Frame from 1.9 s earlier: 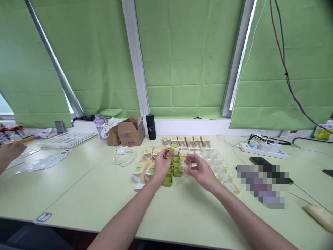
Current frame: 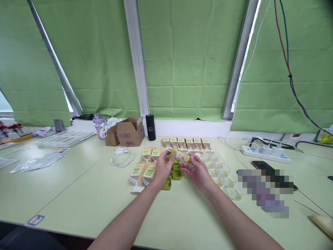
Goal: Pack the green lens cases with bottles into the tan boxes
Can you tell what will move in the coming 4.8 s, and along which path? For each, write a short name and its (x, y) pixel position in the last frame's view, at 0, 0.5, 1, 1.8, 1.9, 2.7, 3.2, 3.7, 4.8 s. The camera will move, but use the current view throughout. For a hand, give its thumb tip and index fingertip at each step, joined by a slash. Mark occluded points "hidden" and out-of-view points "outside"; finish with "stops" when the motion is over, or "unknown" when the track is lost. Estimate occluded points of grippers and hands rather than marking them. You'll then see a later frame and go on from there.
green lens case top: (173, 152) (177, 154) (178, 156) (178, 156) (178, 156) (179, 157) (180, 156) (183, 155) (185, 154)
clear case base with yellow sticker: (185, 159) (182, 161) (181, 162) (180, 164) (180, 164) (180, 164) (181, 163) (183, 160) (186, 159)
left hand: (176, 152)/(176, 152) (178, 154)/(176, 153) (179, 154)/(177, 153) (179, 154)/(177, 152) (179, 154)/(176, 152) (180, 155)/(178, 152) (180, 156)/(179, 151) (183, 164)/(180, 151) (181, 160)/(179, 150)
right hand: (189, 156)/(189, 156) (187, 158)/(187, 156) (185, 160)/(186, 157) (182, 164)/(184, 158) (182, 164)/(184, 158) (183, 163)/(184, 157) (183, 162)/(185, 156) (186, 159)/(189, 150) (191, 155)/(188, 152)

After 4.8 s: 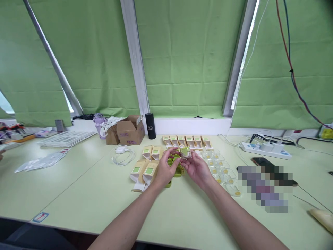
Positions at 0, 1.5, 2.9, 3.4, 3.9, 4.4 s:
green lens case top: (184, 152) (180, 160) (188, 178) stops
clear case base with yellow sticker: (185, 156) (176, 164) (186, 183) stops
left hand: (180, 157)/(178, 148) (183, 169)/(183, 156) (189, 190)/(190, 179) (173, 153)/(174, 146) (170, 148)/(169, 144) unknown
right hand: (190, 153)/(188, 150) (195, 153)/(194, 148) (196, 151)/(193, 151) stops

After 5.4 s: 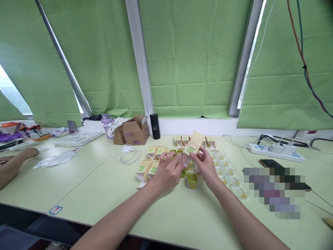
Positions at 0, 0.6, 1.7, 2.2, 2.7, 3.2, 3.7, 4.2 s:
small tan box with green label: (194, 144) (191, 149) (180, 158) (180, 151) (183, 153) stops
left hand: (182, 166)/(188, 158) (185, 159)/(183, 145) (182, 163)/(179, 151) (180, 157)/(175, 145) (180, 155)/(175, 147) (182, 161)/(180, 149) (184, 163)/(183, 151) (184, 161)/(183, 152)
right hand: (191, 152)/(194, 146) (190, 158)/(192, 147) (199, 159)/(197, 151) (197, 162)/(195, 151) (194, 164)/(189, 154) (195, 162)/(191, 153) (193, 163)/(190, 153) (192, 164)/(190, 153)

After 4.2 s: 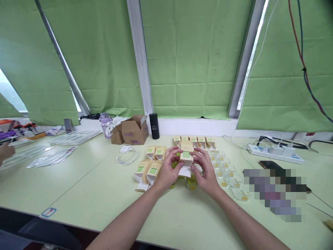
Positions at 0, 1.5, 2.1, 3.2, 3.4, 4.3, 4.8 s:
left hand: (184, 161)/(183, 153) (191, 173)/(185, 148) (186, 164)/(183, 151) stops

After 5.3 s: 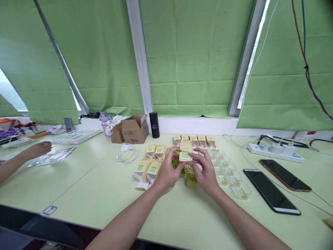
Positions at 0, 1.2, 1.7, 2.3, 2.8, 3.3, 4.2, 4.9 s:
green lens case top: (191, 178) (191, 178) (191, 178) (192, 178) (202, 161) (204, 158) (205, 155) (200, 161)
clear case base with yellow sticker: (191, 185) (191, 185) (191, 185) (191, 185) (201, 167) (200, 163) (201, 160) (194, 162)
small tan box with green label: (186, 151) (186, 149) (179, 147) (182, 155) (189, 173) (192, 180) stops
left hand: (185, 161)/(182, 151) (183, 159)/(180, 148) (182, 157)/(178, 146) (182, 159)/(178, 148) (184, 180)/(184, 164) (186, 188)/(189, 163) (188, 171)/(190, 166) (182, 176)/(187, 162)
right hand: (191, 161)/(189, 155) (189, 165)/(185, 157) (188, 171)/(183, 160) (194, 186)/(192, 178) (202, 166)/(201, 158) (202, 162)/(203, 153) (204, 159)/(205, 150) (200, 166)/(200, 155)

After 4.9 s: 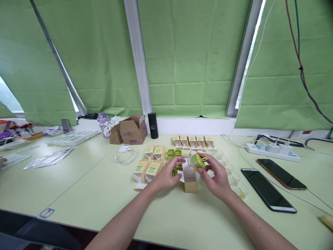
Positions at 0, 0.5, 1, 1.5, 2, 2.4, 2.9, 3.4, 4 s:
green lens case top: (198, 162) (196, 164) (194, 169) (192, 173) (190, 176) (190, 177) stops
clear case base with yellow sticker: (192, 162) (191, 166) (190, 174) (189, 177) hidden hidden hidden hidden hidden
left hand: (181, 176)/(185, 162) (182, 176)/(186, 161) (182, 176)/(186, 162) (181, 176)/(186, 160) (182, 176)/(186, 159) (182, 177)/(186, 159) (182, 175)/(187, 159) (182, 171)/(186, 159) (188, 172)/(186, 161)
right hand: (198, 166)/(198, 155) (197, 169)/(195, 158) (195, 175)/(193, 168) (193, 179)/(192, 174) (194, 173)/(192, 177) (193, 174)/(192, 178) (197, 166)/(193, 169) (200, 166)/(196, 161) (196, 167)/(195, 160)

